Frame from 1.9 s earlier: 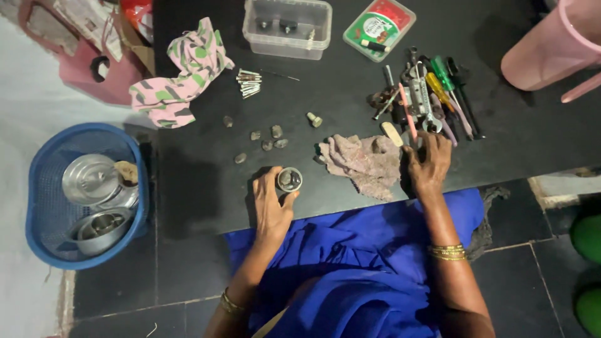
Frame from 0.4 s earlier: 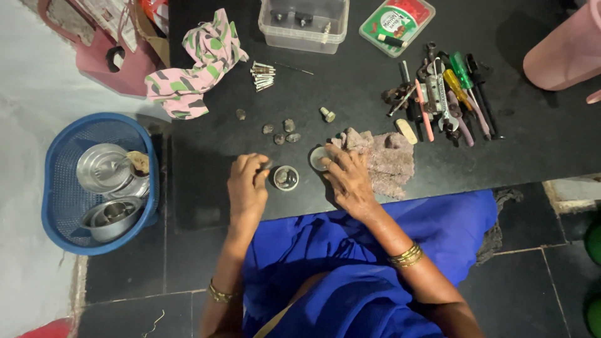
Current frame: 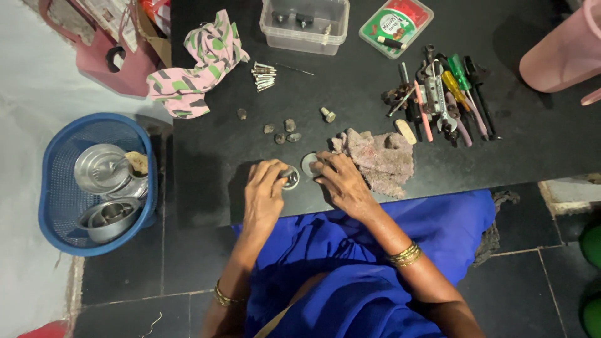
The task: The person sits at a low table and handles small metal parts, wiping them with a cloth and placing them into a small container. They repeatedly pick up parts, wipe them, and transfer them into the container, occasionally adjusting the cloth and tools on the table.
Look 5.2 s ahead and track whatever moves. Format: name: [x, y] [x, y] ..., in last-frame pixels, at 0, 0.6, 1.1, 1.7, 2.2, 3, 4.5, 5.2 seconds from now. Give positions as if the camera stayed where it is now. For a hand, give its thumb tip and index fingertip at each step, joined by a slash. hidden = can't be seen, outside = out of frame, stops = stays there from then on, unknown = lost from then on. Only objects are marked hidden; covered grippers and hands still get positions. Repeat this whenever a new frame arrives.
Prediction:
small round container: [289, 177] [289, 177] [284, 186] [282, 187] [282, 187] [284, 189] stops
round translucent lid: [311, 165] [305, 165] [284, 185] [280, 186] [278, 186] [280, 188] stops
small dark oval piece: [284, 174] [259, 169] hidden hidden hidden hidden hidden hidden
left hand: [281, 180]/[283, 166] [261, 180]/[260, 163] [287, 200]/[270, 164] [289, 198]/[270, 163] [289, 199]/[268, 164] [283, 199]/[270, 170] [284, 198]/[269, 172] [287, 200]/[270, 174]
right hand: [318, 181]/[315, 165] [311, 178]/[309, 160] [286, 196]/[281, 175] [287, 196]/[275, 178] [290, 198]/[270, 179] [298, 198]/[272, 179] [279, 204]/[275, 178] [282, 209]/[276, 177]

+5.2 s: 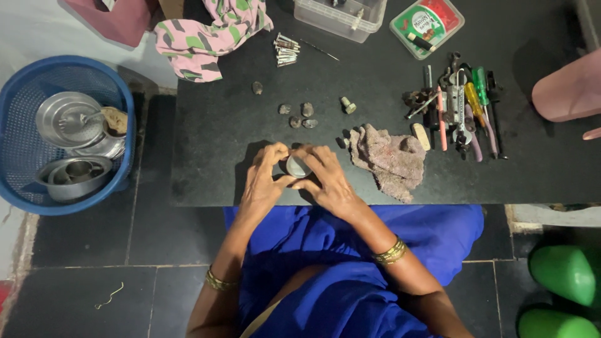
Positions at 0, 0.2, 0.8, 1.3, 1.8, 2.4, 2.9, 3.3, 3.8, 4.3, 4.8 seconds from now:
left hand: [295, 178]/[283, 148] [296, 179]/[282, 145] [295, 176]/[285, 149] [294, 177]/[283, 148] [294, 179]/[282, 148] [294, 177]/[283, 147] [293, 178]/[282, 148] [289, 176]/[282, 150] [294, 174]/[281, 147] [282, 153]/[292, 129] [287, 52]/[294, 28]
right hand: [292, 187]/[294, 152] [300, 181]/[293, 151] [293, 187]/[305, 153] [290, 184]/[297, 153] [293, 186]/[289, 154] [287, 189]/[297, 151] [293, 185]/[297, 155] [290, 181]/[301, 154] [290, 180]/[306, 163] [310, 180]/[320, 154] [313, 179]/[319, 162]

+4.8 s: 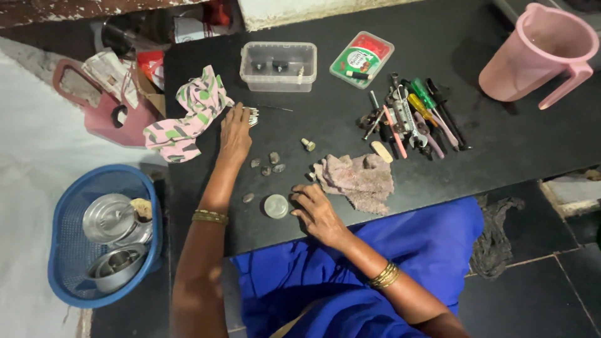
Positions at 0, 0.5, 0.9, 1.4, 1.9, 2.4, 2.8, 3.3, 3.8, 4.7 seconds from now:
pliers with lilac handles: [431, 141] [431, 141] [431, 141] [431, 141] [431, 141] [431, 141] hidden hidden hidden [447, 152]
thin salmon-pink tool: [395, 132] [395, 132] [395, 132] [395, 132] [395, 132] [395, 132] [395, 132] [408, 156] [382, 151] hidden
yellow screwdriver: [421, 107] [421, 107] [421, 107] [421, 107] [421, 107] [421, 107] [421, 107] [421, 107] [424, 111] [429, 119]
black-handled pointed tool: [378, 110] [378, 110] [378, 110] [378, 110] [378, 110] [378, 110] [378, 110] [394, 112] [355, 120] [416, 133]
left hand: [251, 125]/[249, 106] [265, 136]/[251, 110] [264, 152]/[253, 124] [268, 147]/[251, 118] [281, 138]/[266, 114] [273, 147]/[271, 128] [292, 145]/[297, 125] [419, 155]/[421, 117] [370, 155]/[369, 132] [420, 158]/[433, 134]
right hand: [294, 215]/[293, 199] [294, 211]/[293, 196] [294, 210]/[292, 194] [295, 212]/[291, 194] [294, 211]/[291, 194] [322, 199]/[323, 188] [422, 144]/[429, 124] [411, 142]/[412, 122] [449, 142]/[441, 128] [450, 147]/[451, 138]

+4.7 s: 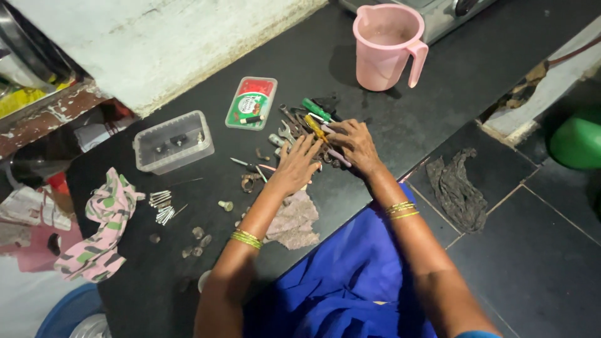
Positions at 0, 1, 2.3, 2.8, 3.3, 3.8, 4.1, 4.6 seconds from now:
pliers with lilac handles: [334, 150] [333, 143] [334, 120] [324, 116] stops
silver open-end wrench: [287, 137] [278, 152] stops
thin salmon-pink tool: hidden [268, 186] [268, 186] [268, 186] [268, 186] [286, 187] [301, 173] [299, 166]
yellow screwdriver: [314, 127] [316, 126] [292, 135] stops
green screwdriver: [316, 109] [316, 109] [335, 103] [332, 99] stops
black-handled pointed tool: [246, 165] [246, 165] [246, 165] [246, 165] [238, 196] [233, 172] [250, 156] [254, 157]
silver socket tube: [266, 166] [266, 166] [266, 166] [266, 166] [266, 166] [270, 148] [271, 142] [279, 138]
silver socket tube: [277, 142] [277, 142] [277, 142] [277, 142] [277, 142] [255, 148] [269, 132] [272, 125]
left hand: [319, 165]/[319, 140] [326, 169]/[334, 141] [354, 165]/[330, 126] [307, 169]/[301, 143] [241, 200]/[244, 177] [266, 169]/[272, 162] [284, 155]/[292, 147] [278, 178]/[289, 154]
right hand: [333, 146]/[328, 139] [339, 135]/[344, 127] [364, 125]/[367, 126] [361, 133]/[360, 118] [352, 125]/[351, 116] [347, 128]/[347, 121] stops

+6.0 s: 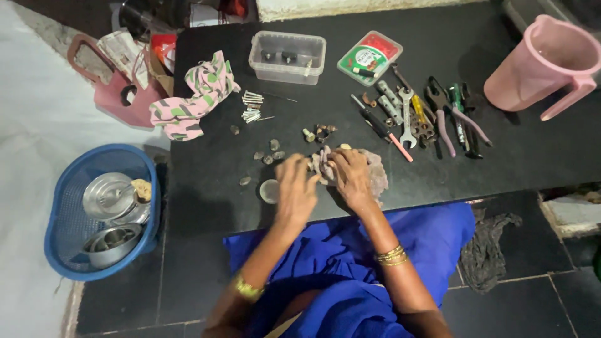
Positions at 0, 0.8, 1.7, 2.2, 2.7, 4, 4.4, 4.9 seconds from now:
small round container: [269, 192] [239, 167] [221, 157] stops
round translucent lid: [269, 191] [239, 165] [220, 156] stops
small dark oval piece: [235, 130] [235, 130] [246, 137] hidden hidden hidden hidden hidden
long grey bolt: [314, 165] [314, 165] [314, 165] [314, 165] [314, 165] [314, 165] [310, 158] [305, 150]
left hand: [315, 176]/[308, 159] [245, 171]/[239, 153] [246, 154]/[250, 138] [258, 170]/[254, 150] [261, 159]/[259, 143] [280, 157]/[280, 144] [318, 171]/[319, 157] [304, 162]/[301, 153]
right hand: [331, 165]/[330, 155] [333, 164]/[333, 155] [335, 165]/[334, 154] [335, 165]/[334, 154] [336, 164]/[335, 153] [334, 167]/[335, 154] [326, 173]/[335, 156] [327, 184]/[325, 166]

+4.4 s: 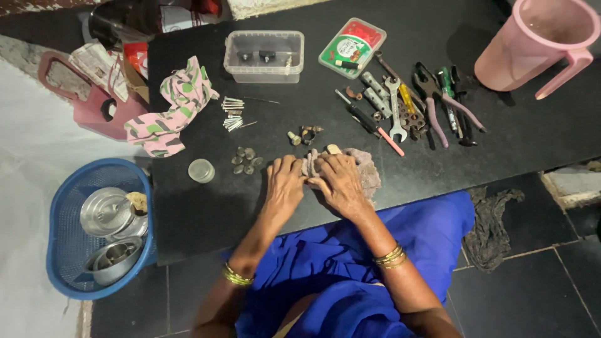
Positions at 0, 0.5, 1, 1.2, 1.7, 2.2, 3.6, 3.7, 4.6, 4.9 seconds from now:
dirty pinkish rag: [353, 171] [356, 171] [362, 171] [362, 173] [365, 174] [362, 179] [349, 177] stops
flat beige oblong piece: [333, 149] [333, 149] [333, 149] [335, 156] [335, 158] [288, 164] hidden hidden [294, 176] hidden
long grey bolt: [293, 165] [287, 158] hidden hidden hidden hidden [276, 160] stops
left hand: [303, 177]/[303, 163] [288, 169]/[284, 161] [308, 165]/[308, 155] [317, 162]/[326, 151] [322, 159]/[334, 148] [280, 166]/[278, 146] [303, 194]/[290, 158] [303, 194]/[286, 156] [304, 193]/[283, 157] [305, 190]/[285, 159]
right hand: [311, 180]/[318, 162] [313, 193]/[308, 174] [314, 192]/[312, 175] [314, 194]/[315, 181] [316, 191]/[319, 177] [306, 190]/[303, 173] [300, 183]/[294, 172] [303, 190]/[293, 174] [305, 194]/[304, 187] [297, 183]/[299, 179]

